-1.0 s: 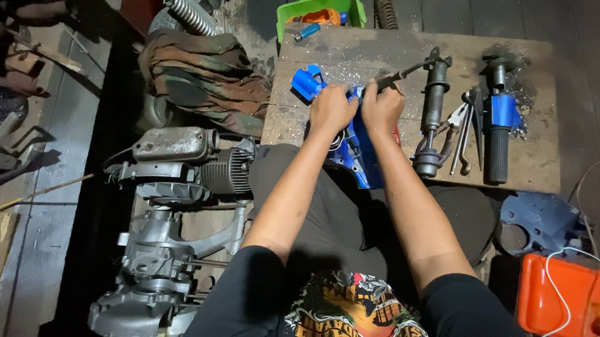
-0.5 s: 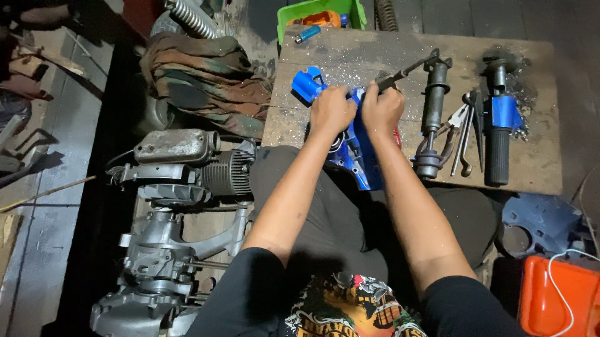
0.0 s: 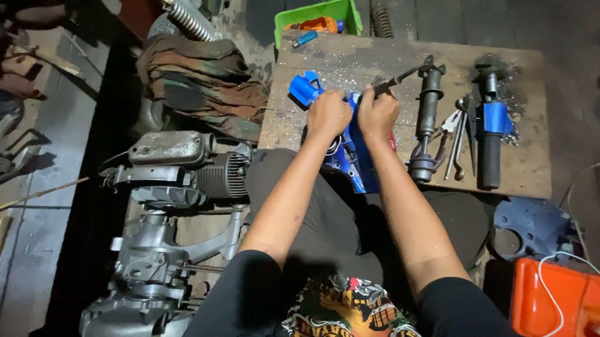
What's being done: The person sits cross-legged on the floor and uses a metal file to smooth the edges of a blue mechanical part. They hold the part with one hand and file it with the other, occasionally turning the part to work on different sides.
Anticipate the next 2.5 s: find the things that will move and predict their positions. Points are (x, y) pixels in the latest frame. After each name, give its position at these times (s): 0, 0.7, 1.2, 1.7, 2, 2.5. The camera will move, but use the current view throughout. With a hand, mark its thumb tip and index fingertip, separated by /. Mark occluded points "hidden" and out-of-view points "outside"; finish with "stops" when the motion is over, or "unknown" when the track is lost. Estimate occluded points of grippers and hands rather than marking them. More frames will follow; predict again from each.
metal file: (389, 83) (383, 80) (381, 78) (381, 94) (374, 95) (375, 91)
right hand: (371, 86)/(369, 95) (365, 85)/(365, 99) (359, 87)/(362, 97) (366, 78)/(368, 85) (359, 81)/(366, 90) (358, 84)/(363, 95)

